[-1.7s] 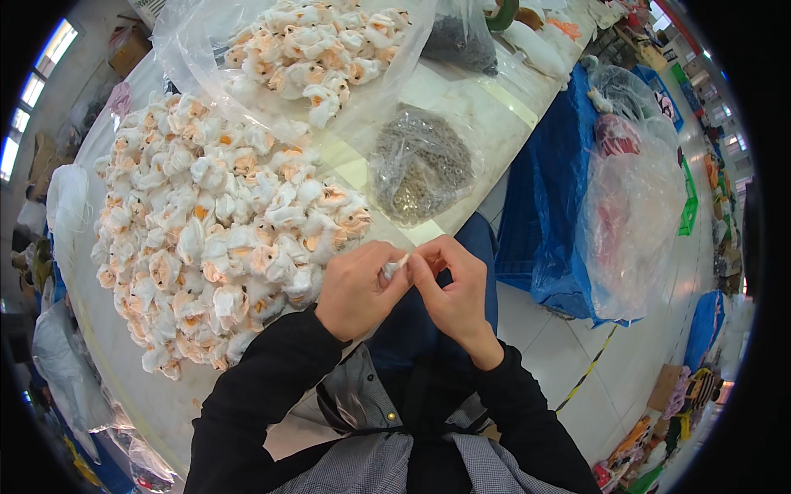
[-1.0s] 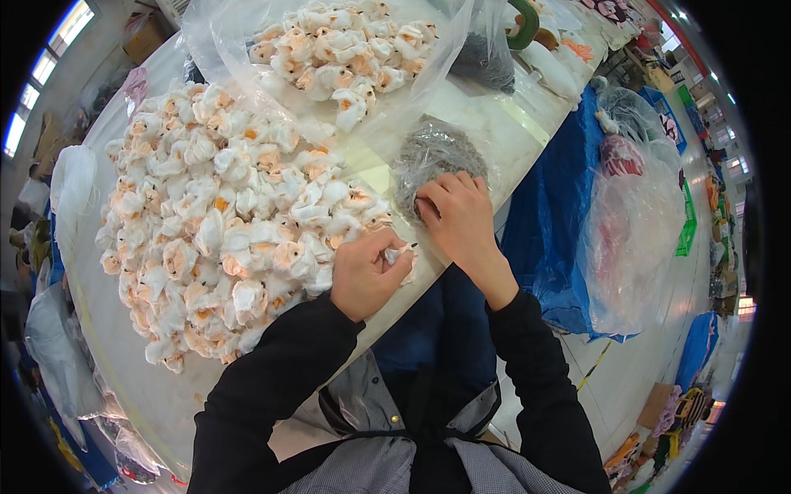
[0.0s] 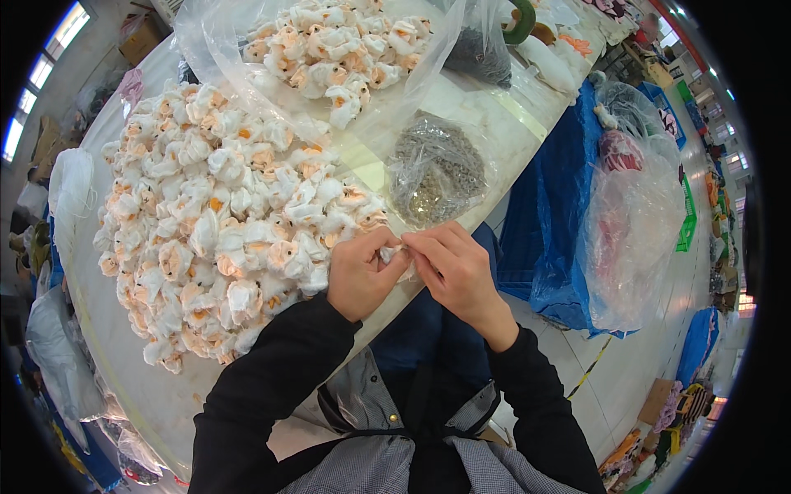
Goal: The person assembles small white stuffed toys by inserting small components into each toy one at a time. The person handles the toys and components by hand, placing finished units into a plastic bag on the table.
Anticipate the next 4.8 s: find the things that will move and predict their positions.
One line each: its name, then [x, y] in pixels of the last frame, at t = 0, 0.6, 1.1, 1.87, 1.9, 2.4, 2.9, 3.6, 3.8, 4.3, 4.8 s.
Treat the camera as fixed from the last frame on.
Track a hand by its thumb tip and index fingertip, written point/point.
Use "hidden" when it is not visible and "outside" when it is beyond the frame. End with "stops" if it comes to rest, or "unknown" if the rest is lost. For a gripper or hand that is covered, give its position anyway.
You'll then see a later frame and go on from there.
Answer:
small white stuffed toy: [391, 254] [394, 258] [396, 259] [398, 257] [400, 255] [410, 245] [405, 242] [403, 256] [401, 254] [395, 270] [386, 253]
left hand: [406, 254]/[395, 249] [403, 260]/[398, 253] [403, 260]/[401, 254] [406, 255]/[403, 239] [405, 255]/[403, 235] [404, 261]/[401, 219] [394, 250]/[396, 219] [399, 257]/[406, 236] [404, 263]/[409, 243] [402, 274]/[400, 269] [397, 258]/[391, 257]
right hand: [416, 254]/[408, 238] [420, 255]/[422, 248] [417, 257]/[422, 254] [420, 252]/[424, 248] [421, 251]/[425, 248] [433, 228]/[436, 235] [424, 239]/[429, 234] [419, 252]/[425, 244] [415, 260]/[419, 257] [410, 260]/[417, 260] [420, 212]/[422, 203]

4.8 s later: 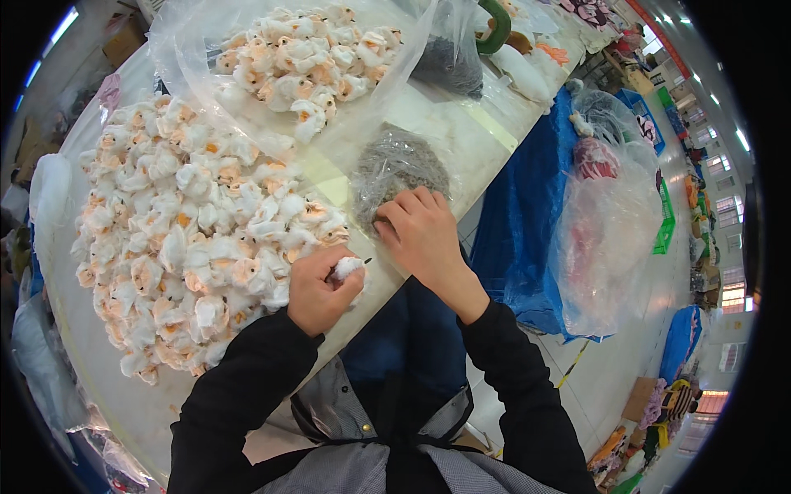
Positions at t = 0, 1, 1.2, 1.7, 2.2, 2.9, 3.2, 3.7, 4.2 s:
right hand: [383, 226]/[385, 217] [380, 224]/[382, 214] [384, 222]/[387, 213] [384, 216]/[386, 211] [386, 218]/[385, 212] [377, 258]/[372, 256] [379, 260]/[372, 260] [381, 263]/[376, 266] [385, 263]/[378, 264]

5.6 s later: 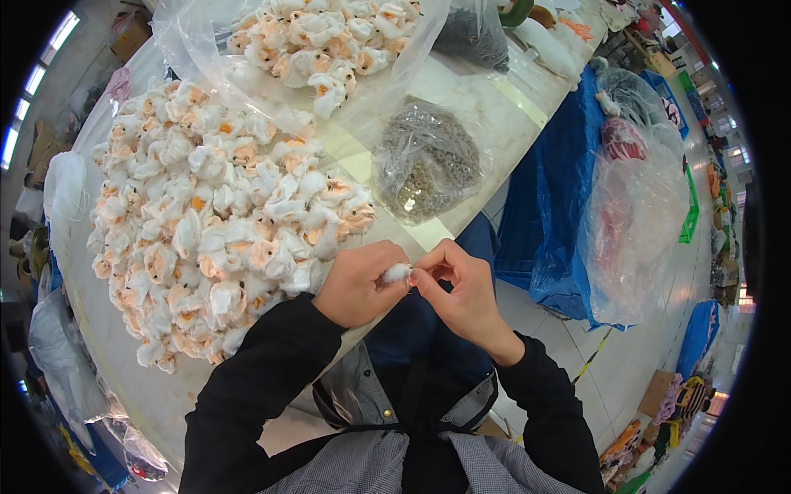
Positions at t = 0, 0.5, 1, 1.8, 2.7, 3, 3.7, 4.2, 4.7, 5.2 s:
small white stuffed toy: [397, 273] [402, 271] [394, 245] hidden hidden hidden hidden hidden hidden hidden
small white stuffed toy: hidden hidden hidden hidden hidden hidden hidden [314, 169] [452, 212] [374, 287]
large pile of white stuffed toys: [208, 222] [208, 222] [208, 222] [208, 222] [208, 222] [208, 222] [208, 222] [208, 222] [208, 222] [220, 194]
left hand: [406, 282]/[402, 271] [408, 278]/[405, 267] [405, 253]/[399, 242] [382, 299]/[385, 265] [397, 317]/[404, 290] [410, 328]/[419, 302] [395, 306]/[403, 285] [386, 307]/[397, 287] [152, 222]/[127, 177] [142, 203]/[141, 200]
right hand: [413, 274]/[420, 273] [414, 269]/[418, 267] [408, 240]/[413, 238] [316, 92]/[291, 45] [306, 19]/[311, 1] [337, 19]/outside [196, 124]/[184, 104] [316, 178]/[298, 166] [455, 200]/[442, 182] [365, 290]/[364, 265]

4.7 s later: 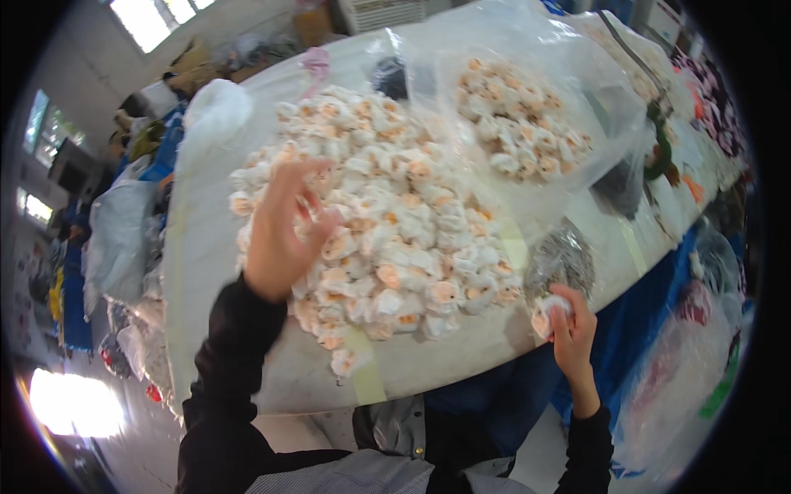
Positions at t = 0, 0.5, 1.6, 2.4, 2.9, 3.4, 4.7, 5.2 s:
small white stuffed toy: [549, 315] [469, 349] [470, 341] [457, 347] [453, 349] [457, 344] [464, 338] [464, 338]
large pile of white stuffed toys: [377, 216] [361, 214] [350, 239] [362, 230] [365, 235] [364, 226] [380, 250] [380, 250]
left hand: [335, 216]/[330, 168] [282, 182]/[281, 178] [291, 342]/[244, 287] [327, 320]/[308, 280] [307, 280]/[293, 245] [421, 277]/[418, 213] [393, 392]/[415, 379] [392, 376]/[406, 364]
right hand: [554, 307]/[551, 290] [461, 348]/[468, 329] [462, 334]/[470, 318] [445, 340]/[458, 325] [442, 344]/[452, 331] [447, 334]/[459, 323] [544, 318]/[554, 299] [569, 373]/[570, 364]

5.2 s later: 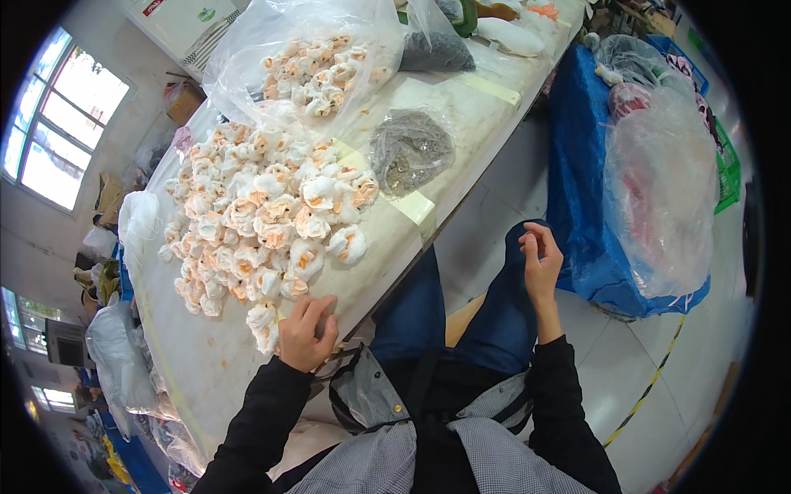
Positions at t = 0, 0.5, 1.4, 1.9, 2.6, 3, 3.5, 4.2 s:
small white stuffed toy: hidden hidden hidden [455, 268] hidden hidden [465, 294] [512, 267]
left hand: [330, 321]/[331, 302] [326, 316]/[329, 301] [317, 312]/[321, 304] [304, 314]/[305, 314] [299, 326]/[293, 330] [285, 353]/[270, 363] [260, 356]/[239, 348] [283, 352]/[270, 347]
right hand: [528, 236]/[524, 228] [517, 240]/[513, 236] [513, 241]/[509, 238] [499, 238]/[495, 235] [542, 238]/[536, 238] [486, 279]/[483, 279] [467, 300]/[469, 300] [517, 262]/[516, 259]

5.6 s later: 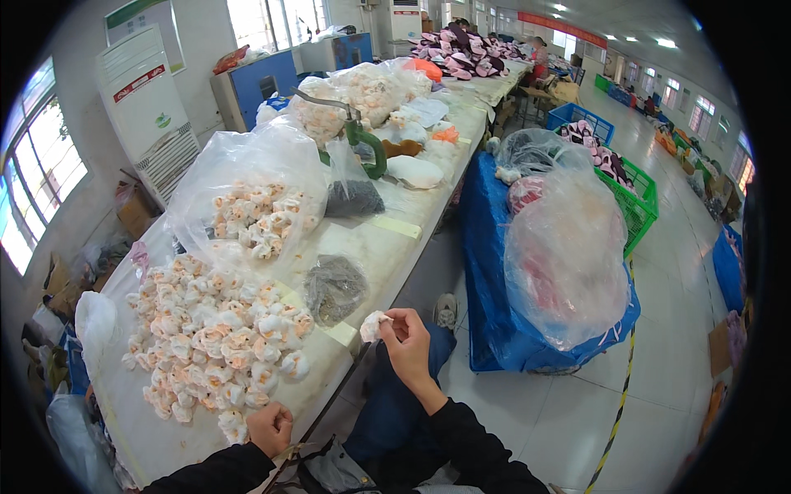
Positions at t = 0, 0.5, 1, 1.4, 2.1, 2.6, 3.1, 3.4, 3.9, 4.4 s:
small white stuffed toy: [373, 327] [329, 339] [335, 371] [362, 367] [386, 341] [377, 346] [345, 350] [334, 344] [336, 341] [332, 353]
left hand: [286, 418]/[287, 422] [290, 428]/[290, 429] [309, 413]/[309, 410] [437, 431]/[451, 428] [434, 435]/[454, 438] [358, 357]/[355, 328] [347, 366]/[337, 331] [328, 347]/[326, 325] [330, 349]/[334, 337] [334, 353]/[336, 352]
right hand: [382, 321]/[385, 317] [335, 331]/[337, 326] [340, 360]/[342, 353] [369, 361]/[369, 352] [397, 345]/[398, 332] [388, 347]/[390, 333] [358, 357]/[363, 350] [346, 358]/[349, 355] [345, 357]/[346, 350] [340, 362]/[343, 356]

